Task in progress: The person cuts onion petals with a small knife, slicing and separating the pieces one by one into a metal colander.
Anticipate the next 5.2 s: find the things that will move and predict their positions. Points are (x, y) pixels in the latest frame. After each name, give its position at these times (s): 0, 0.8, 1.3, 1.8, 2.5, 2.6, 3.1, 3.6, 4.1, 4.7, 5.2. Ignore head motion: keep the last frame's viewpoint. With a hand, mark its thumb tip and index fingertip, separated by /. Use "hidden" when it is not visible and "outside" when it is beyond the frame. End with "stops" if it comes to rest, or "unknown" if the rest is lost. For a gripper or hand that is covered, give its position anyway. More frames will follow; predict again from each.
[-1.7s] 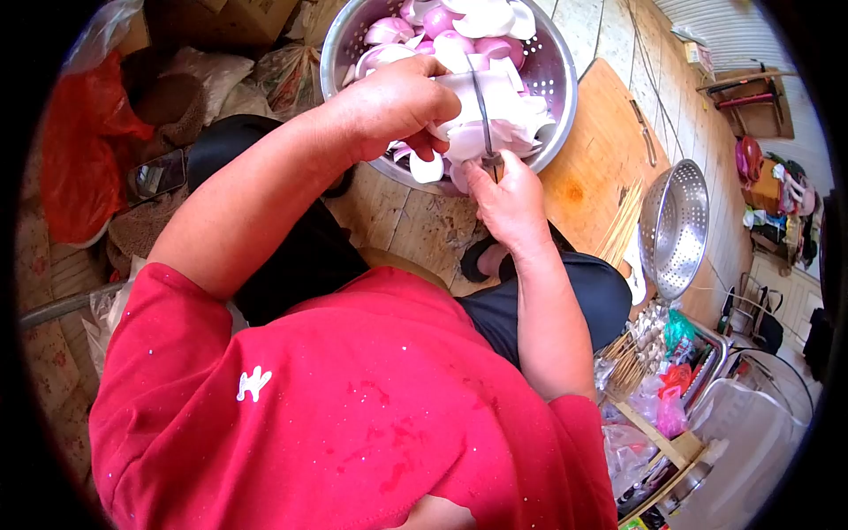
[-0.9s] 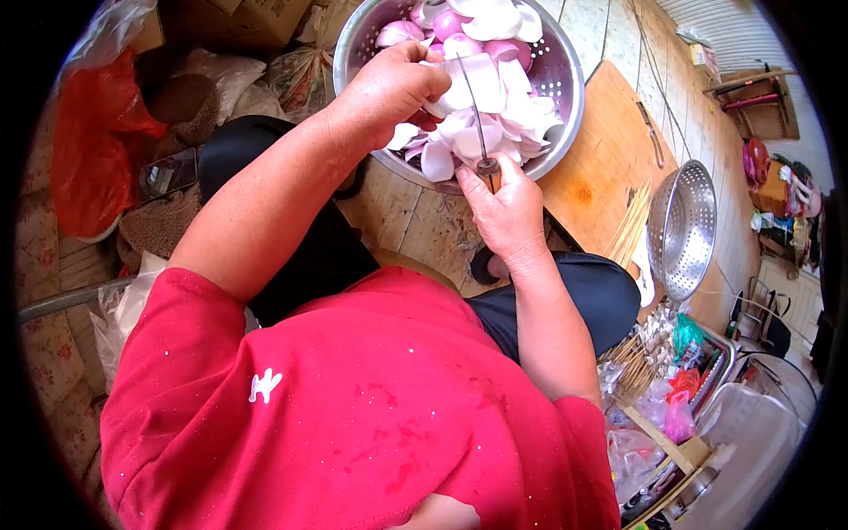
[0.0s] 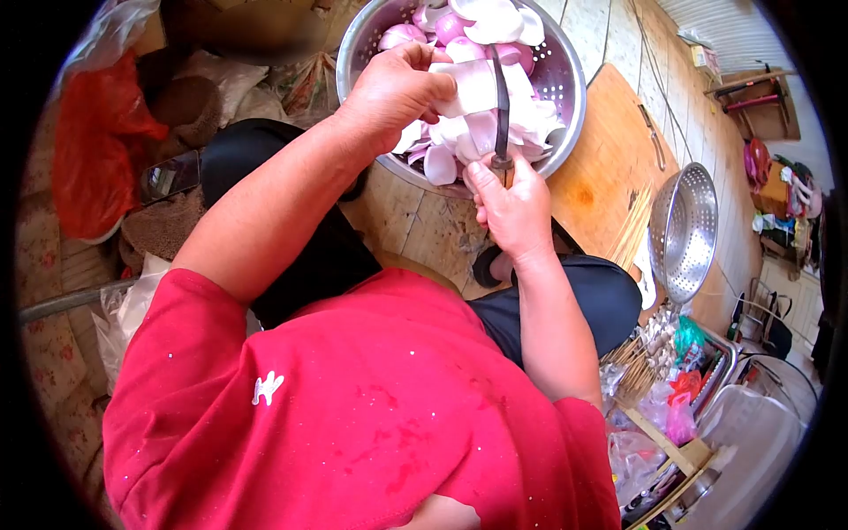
small knife with wooden handle: (502, 140) (485, 150) (509, 175) (467, 261) (448, 247) (447, 249) (467, 264) (510, 94) (572, 70) (559, 82) (569, 83)
small purple onion scrap: hidden (458, 240) (458, 240) (458, 240) (459, 253) (459, 255) (460, 269) hidden hidden hidden hidden
large cupped onion petal: (492, 21) (492, 21) (492, 21) (492, 21) (492, 21) (492, 21) (492, 21) (492, 21) (501, 21) (523, 28) (537, 53)
left hand: (457, 86)/(455, 71) (468, 98)/(460, 82) (465, 97)/(463, 82) (475, 21)/(477, 10) (524, 32)/(523, 32) (527, 36)/(528, 34) outside outside (489, 8)/outside (519, 27)/(520, 16) (536, 49)/(541, 44)
right hand: (471, 163)/(480, 169) (461, 175)/(470, 175) (475, 212)/(486, 211) (462, 274)/(462, 256) (440, 256)/(444, 242) (441, 256)/(447, 244) (468, 283)/(465, 272) (486, 131)/(485, 117) (537, 92)/(538, 87) (540, 101)/(552, 92) (550, 98)/(562, 91)

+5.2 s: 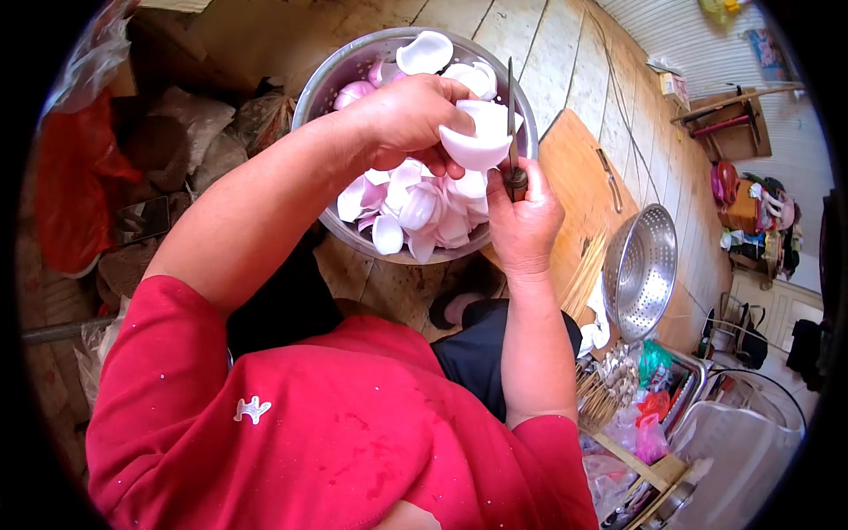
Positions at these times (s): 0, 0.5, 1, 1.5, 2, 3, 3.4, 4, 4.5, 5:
small knife with wooden handle: (513, 156) (536, 171) (558, 164) (528, 175) (489, 175) (440, 181) (427, 200) (439, 186) (437, 187) (446, 182)
large cupped onion petal: (477, 134) (472, 150) (504, 155) (469, 91) (479, 108) (419, 112) (408, 165) (414, 116) (415, 124) (410, 126)
left hand: (475, 133)/(484, 120) (465, 143)/(485, 124) (505, 170)/(494, 145) (451, 99)/(450, 78) (465, 111)/(461, 100) (398, 119)/(405, 98) (385, 158)/(394, 146) (408, 115)/(410, 96) (411, 124)/(412, 105) (419, 122)/(416, 104)
right hand: (492, 173)/(505, 164) (494, 186)/(501, 177) (522, 164)/(524, 167) (497, 185)/(494, 196) (464, 191)/(473, 191) (416, 203)/(427, 200) (399, 208)/(405, 211) (413, 210)/(420, 209) (411, 209)/(417, 208) (416, 200)/(422, 201)

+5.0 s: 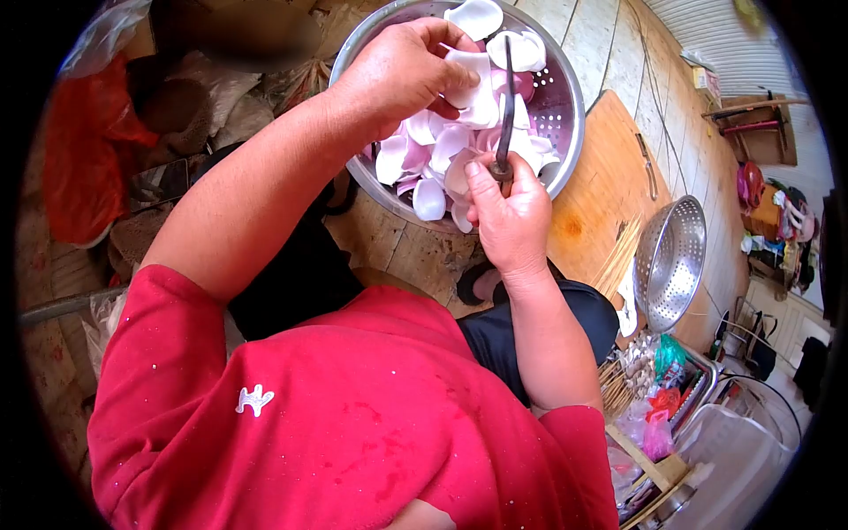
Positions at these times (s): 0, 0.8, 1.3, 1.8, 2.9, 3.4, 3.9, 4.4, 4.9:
small knife with wooden handle: (504, 146) (526, 142) (581, 111) (573, 116) (518, 133) (538, 136) (540, 137) (544, 142) (551, 143)
large cupped onion petal: (469, 82) (507, 139) hidden hidden hidden hidden hidden hidden hidden
pale onion petal: hidden hidden (527, 48) (519, 51) (532, 86) hidden hidden hidden hidden
pale onion petal: hidden hidden hidden hidden hidden (514, 49) (510, 50) (524, 78) (554, 78)
left hand: (480, 79)/(476, 61) (514, 141)/(510, 124) (505, 48)/(507, 30) (504, 35)/(503, 23) (518, 76)/(510, 73) (490, 57)/(489, 51) (498, 60)/(483, 61) (507, 66)/(501, 52) (546, 78)/(528, 69)
right hand: (471, 162)/(475, 164) (494, 149)/(499, 154) (548, 120)/(550, 125) (542, 131)/(545, 131) (492, 155)/(496, 155) (508, 154)/(509, 157) (513, 162)/(516, 159) (517, 164)/(522, 160) (528, 162)/(534, 157)

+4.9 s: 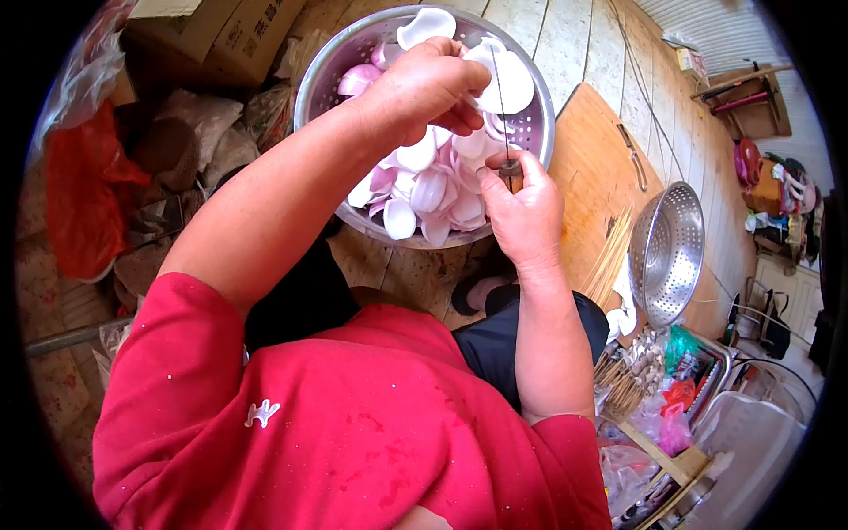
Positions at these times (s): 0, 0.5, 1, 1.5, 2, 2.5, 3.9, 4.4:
small knife with wooden handle: (507, 148) (494, 143) (486, 147) (477, 146) (474, 153) (495, 166) (507, 153) (490, 152)
pale onion petal: (501, 81) (487, 69) (487, 86) (450, 108) (456, 80) (475, 144) hidden hidden
pale onion petal: (491, 55) (491, 55) (491, 55) (491, 55) (491, 55) (491, 55) (505, 67) (488, 75)
left hand: (488, 83)/(475, 76) (470, 76)/(466, 57) (470, 87)/(461, 78) (447, 95)/(447, 91) (452, 80)/(444, 67) (476, 150)/(473, 131) (489, 63)/(486, 55) (474, 72)/(470, 63)
right hand: (485, 172)/(492, 165) (471, 168)/(479, 163) (461, 171)/(465, 170) (444, 169)/(451, 171) (445, 177)/(457, 170) (465, 157)/(469, 158) (479, 176)/(490, 170) (463, 176)/(473, 169)

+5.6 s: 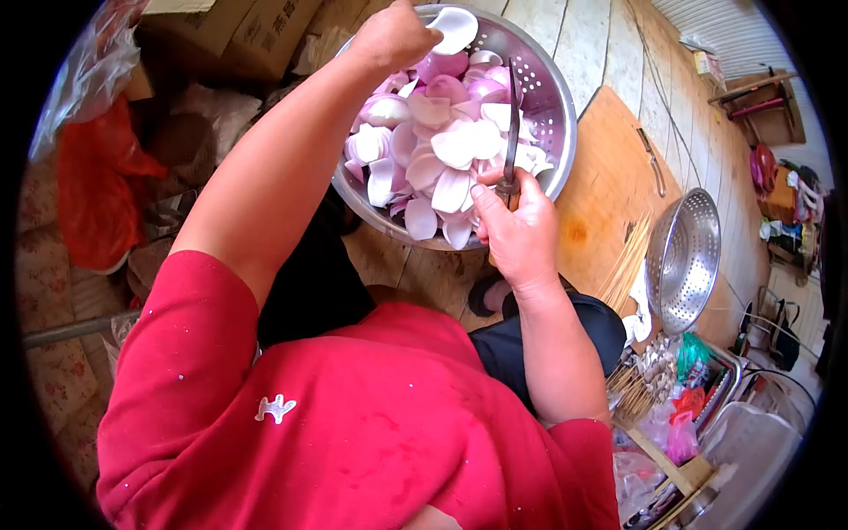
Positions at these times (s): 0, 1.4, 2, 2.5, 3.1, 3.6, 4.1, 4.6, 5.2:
small knife with wooden handle: (510, 163) (540, 161) (488, 180) (483, 173) (475, 174) (485, 176) (541, 173) (549, 168) (543, 178)
curved white onion petal: (450, 29) (538, 91) (479, 146) (446, 106) (465, 117) (458, 141) hidden hidden hidden
pale onion petal: hidden hidden (484, 63) (484, 63) (484, 63) (484, 63) (484, 63) (493, 56) (511, 43)
left hand: (437, 37)/(419, 27) (518, 88)/(508, 71) (453, 147)/(462, 129) (429, 106)/(434, 88) (454, 116)/(450, 97) (460, 130)/(454, 113) (463, 42)/(458, 28) (486, 58)/(482, 48) (505, 41)/(508, 33)
right hand: (476, 189)/(483, 188) (517, 183)/(522, 177) (463, 202)/(470, 198) (454, 202)/(462, 196) (450, 204)/(458, 196) (455, 198)/(461, 198) (503, 193)/(507, 191) (513, 192)/(517, 188) (509, 200)/(514, 200)

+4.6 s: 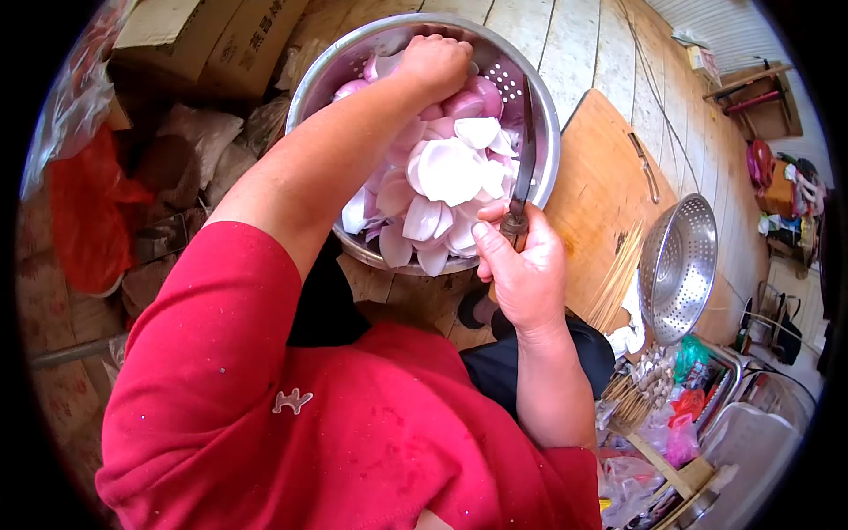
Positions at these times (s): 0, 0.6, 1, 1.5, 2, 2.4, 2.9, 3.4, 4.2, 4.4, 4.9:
small knife with wooden handle: (521, 196) (513, 208) (485, 212) (475, 197) (470, 192) (470, 190) (474, 195) (476, 193) (479, 200) (474, 207) (469, 209)
pale onion petal: (469, 66) (477, 56) (438, 106) (451, 96) (454, 106) (458, 166) (439, 173) hidden hidden hidden hidden
left hand: (462, 69)/(458, 57) (471, 54)/(476, 43) (435, 106)/(437, 83) (452, 92)/(446, 86) (447, 108)/(440, 94) (445, 162)/(442, 151) (425, 167)/(421, 132) (366, 77)/(367, 81) (385, 57)/(383, 52) (374, 63)/(377, 49) (416, 74)/(400, 70)
right hand: (480, 224)/(486, 219) (476, 234)/(483, 232) (455, 247)/(465, 237) (447, 230)/(456, 220) (444, 219)/(455, 211) (442, 216)/(452, 210) (446, 221)/(453, 219) (446, 226)/(456, 220) (451, 235)/(461, 225) stops

